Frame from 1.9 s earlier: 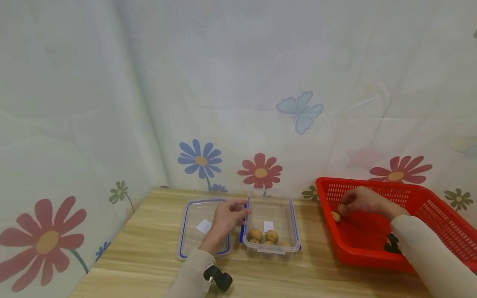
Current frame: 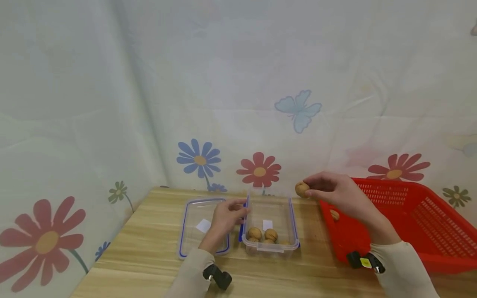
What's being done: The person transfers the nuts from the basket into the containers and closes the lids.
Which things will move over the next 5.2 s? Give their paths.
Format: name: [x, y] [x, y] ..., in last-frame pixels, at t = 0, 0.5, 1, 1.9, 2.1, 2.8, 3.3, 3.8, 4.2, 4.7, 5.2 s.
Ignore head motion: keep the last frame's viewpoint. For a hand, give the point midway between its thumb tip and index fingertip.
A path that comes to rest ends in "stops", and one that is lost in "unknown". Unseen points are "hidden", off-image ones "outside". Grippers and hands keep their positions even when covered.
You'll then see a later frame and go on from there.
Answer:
brown walnut: [302, 189] [287, 202] [283, 212] [282, 223] [281, 225] [278, 224] [276, 207] stops
right hand: [298, 188] [283, 200] [278, 210] [275, 222] [276, 223] [277, 224] [278, 219] [295, 204] [303, 193] [314, 184] [320, 185]

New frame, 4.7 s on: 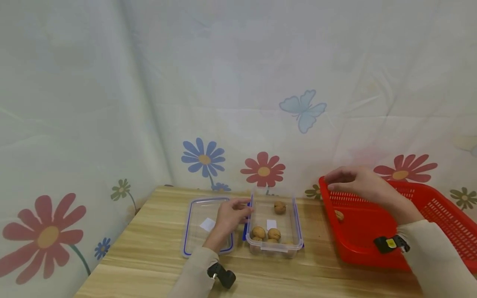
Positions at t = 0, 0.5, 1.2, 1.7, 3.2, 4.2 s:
light brown walnut: [339, 215] [339, 215] [339, 215] [339, 215] [340, 214] [344, 198]
right hand: [320, 184] [325, 185] [330, 191] [331, 200] [329, 212] [334, 197]

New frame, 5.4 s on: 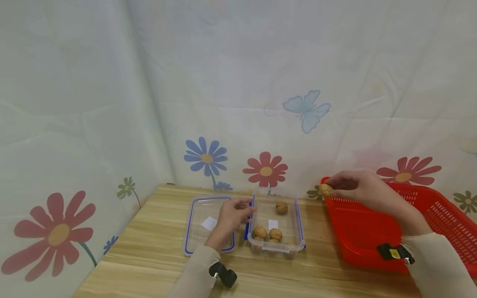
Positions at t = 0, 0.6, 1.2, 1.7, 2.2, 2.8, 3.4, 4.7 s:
light brown walnut: [326, 190] [309, 201] [296, 213] [290, 223] [291, 225] [285, 226] stops
left hand: [249, 203] [249, 203] [249, 203] [249, 203] [249, 203] [249, 203] [249, 202] [207, 194]
right hand: [320, 189] [304, 200] [290, 211] [283, 220] [283, 223] [286, 223] [286, 223] [242, 206]

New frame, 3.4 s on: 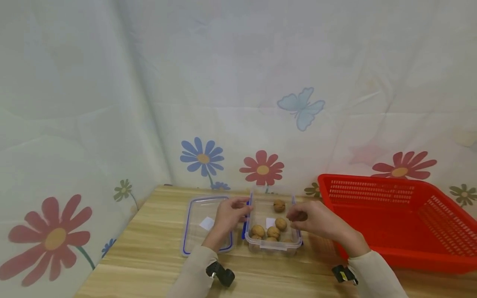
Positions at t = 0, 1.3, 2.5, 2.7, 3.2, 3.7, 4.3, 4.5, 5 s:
clear plastic lid with blue rim: [207, 225] [207, 225] [207, 225] [207, 225] [205, 226] [200, 222] [208, 204] [217, 199] [243, 199]
left hand: [246, 202] [203, 194] [183, 210] [182, 213] [183, 217] [178, 213] [183, 193] [191, 188] [215, 189]
right hand: [283, 221] [238, 205] [215, 213] [215, 215] [216, 219] [215, 212] [229, 194] [240, 191] [264, 190]

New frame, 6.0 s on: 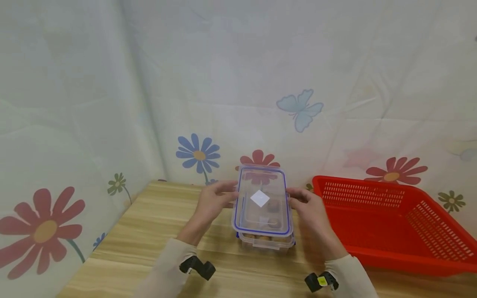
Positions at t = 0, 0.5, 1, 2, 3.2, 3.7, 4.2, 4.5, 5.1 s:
clear plastic lid with blue rim: [262, 199] [265, 200] [270, 192] [271, 187] [267, 208] [266, 210] [261, 212] stops
left hand: [233, 186] [233, 186] [237, 183] [241, 178] [244, 198] [243, 200] [239, 201] stops
right hand: [283, 193] [287, 191] [290, 187] [291, 183] [282, 201] [281, 203] [277, 204] stops

